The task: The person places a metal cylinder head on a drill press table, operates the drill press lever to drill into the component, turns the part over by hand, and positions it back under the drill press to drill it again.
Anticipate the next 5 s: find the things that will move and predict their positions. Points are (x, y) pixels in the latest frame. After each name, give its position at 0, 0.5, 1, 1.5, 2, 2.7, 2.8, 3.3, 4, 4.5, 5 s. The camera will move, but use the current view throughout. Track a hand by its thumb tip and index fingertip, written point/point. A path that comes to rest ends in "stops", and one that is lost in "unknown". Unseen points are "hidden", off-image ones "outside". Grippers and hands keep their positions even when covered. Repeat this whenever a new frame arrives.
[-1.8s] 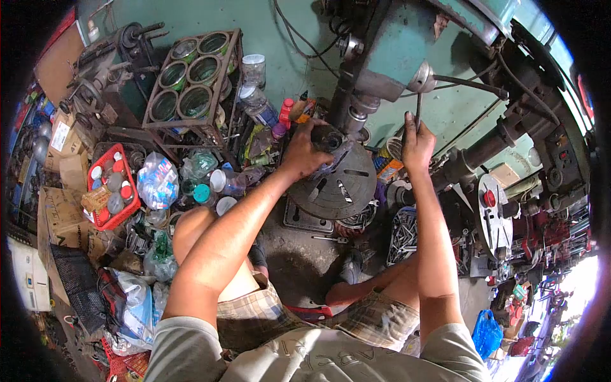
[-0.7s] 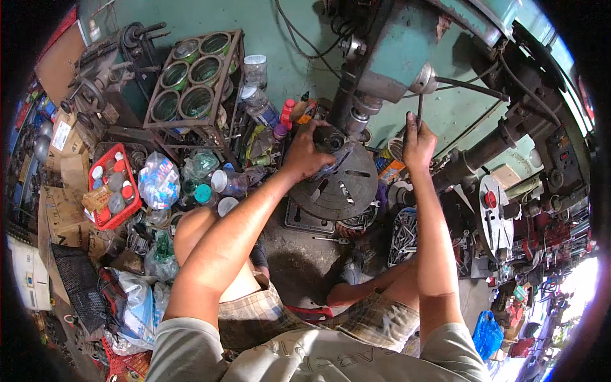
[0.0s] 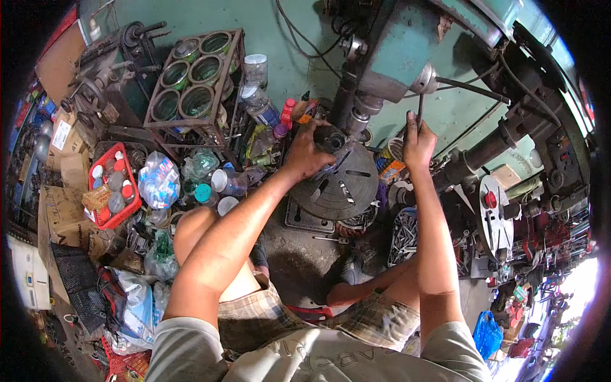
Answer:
metal cylinder head: (329, 148) (330, 149) (329, 149) (329, 148) (330, 148) (330, 149) (330, 149) (329, 148) (323, 180) (312, 185) (294, 189)
drill press feed lever with black knob: (421, 99) (421, 100) (421, 100) (421, 100) (421, 99) (421, 99) (421, 99) (423, 101) (461, 89) stops
left hand: (332, 158)/(326, 126) (332, 158)/(326, 126) (332, 158)/(326, 127) (333, 158)/(326, 127) (333, 157)/(326, 127) (332, 157)/(326, 127) (333, 157)/(326, 126) (332, 158)/(326, 127) (322, 195)/(338, 171) (300, 216)/(317, 240) (294, 228)/(294, 178)
right hand: (409, 113)/(410, 130) (409, 113)/(409, 129) (409, 113)/(408, 127) (408, 112)/(408, 124) (408, 111)/(408, 123) (407, 110)/(407, 121) (407, 110)/(407, 120) (414, 121)/(415, 137) (490, 148)/(460, 138) (356, 160)/(315, 156) (331, 162)/(289, 182)

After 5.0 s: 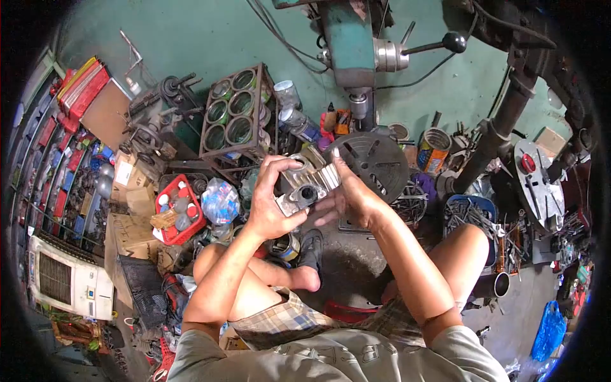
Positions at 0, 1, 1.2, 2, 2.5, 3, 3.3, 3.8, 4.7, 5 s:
metal cylinder head: (305, 180) (295, 175) (293, 175) (295, 176) (296, 175) (312, 168) (340, 165) (353, 150) (349, 145) (350, 145)
drill press feed lever with black knob: (420, 49) (420, 49) (420, 49) (420, 49) (420, 49) (420, 49) (420, 49) (417, 49) (408, 70) (409, 72)
left hand: (306, 209)/(296, 167) (298, 204)/(282, 163) (298, 204)/(282, 161) (297, 203)/(286, 161) (300, 202)/(285, 162) (316, 193)/(303, 153) (340, 184)/(331, 152) (357, 162)/(344, 135) (352, 155)/(340, 130) (353, 155)/(341, 130)
right hand: (334, 153)/(310, 178) (327, 141)/(305, 163) (326, 140)/(306, 167) (326, 145)/(303, 174) (327, 143)/(303, 169) (345, 139)/(323, 170) (386, 132)/(389, 146) (432, 19)/(444, 34) (394, 74)/(412, 89) (396, 76)/(408, 88)

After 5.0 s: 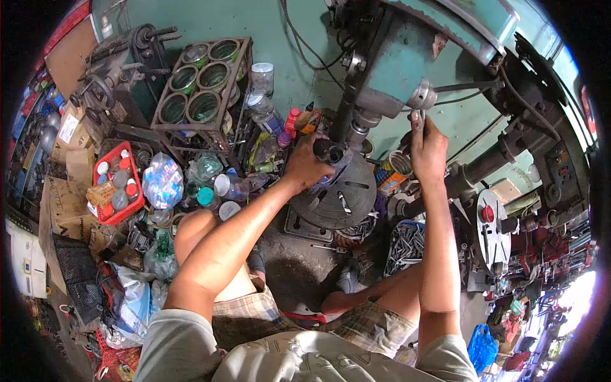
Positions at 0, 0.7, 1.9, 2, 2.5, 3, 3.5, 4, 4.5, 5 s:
right hand: (414, 114)/(417, 126) (410, 114)/(413, 122) (409, 111)/(414, 114) (410, 111)/(414, 114) (410, 111)/(415, 113) (410, 111)/(415, 113) (410, 111)/(415, 110) (411, 110)/(415, 105) stops

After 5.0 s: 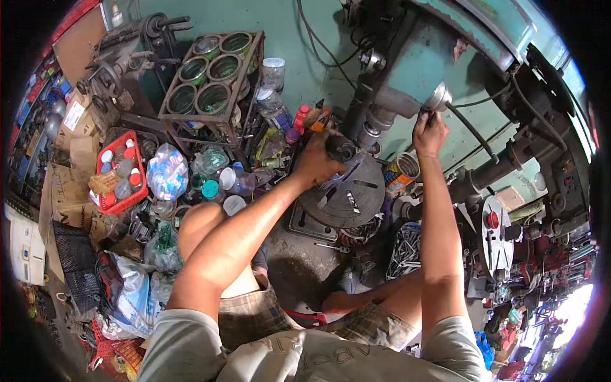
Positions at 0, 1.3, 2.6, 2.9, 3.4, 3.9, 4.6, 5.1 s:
metal cylinder head: (341, 156) (342, 159) (261, 172) (265, 170) (260, 174) (250, 174) (256, 176) (264, 175)
drill press feed lever with black knob: (432, 110) (453, 117) (471, 108) stops
left hand: (342, 168)/(338, 136) (341, 173)/(335, 139) (270, 219)/(265, 167) (273, 217)/(274, 163) (275, 218)/(275, 163) (256, 222)/(258, 161) (258, 216)/(265, 166) (266, 214)/(276, 168)
right hand: (421, 112)/(428, 103) (469, 116)/(471, 125) (303, 165)/(266, 170) (310, 163)/(266, 170) (291, 168)/(247, 180) (281, 178)/(242, 185) (295, 175)/(249, 184) (296, 173)/(253, 181)

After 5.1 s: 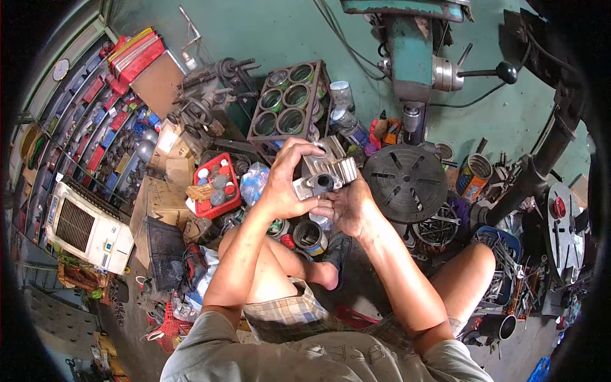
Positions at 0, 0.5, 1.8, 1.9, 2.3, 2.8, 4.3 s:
metal cylinder head: (324, 170) (316, 178) (405, 182) stops
left hand: (318, 193)/(318, 155) (308, 199)/(314, 159) (405, 220)/(422, 191) (411, 200)/(418, 177) (367, 49)/(359, 48) (384, 72)/(383, 74) (365, 80)/(362, 75)
right hand: (348, 166)/(315, 175) (340, 178)/(301, 204) (431, 176)/(431, 184) (430, 179)/(434, 185) (507, 198)/(505, 200) (465, 341)/(463, 348) (443, 236)/(443, 234)

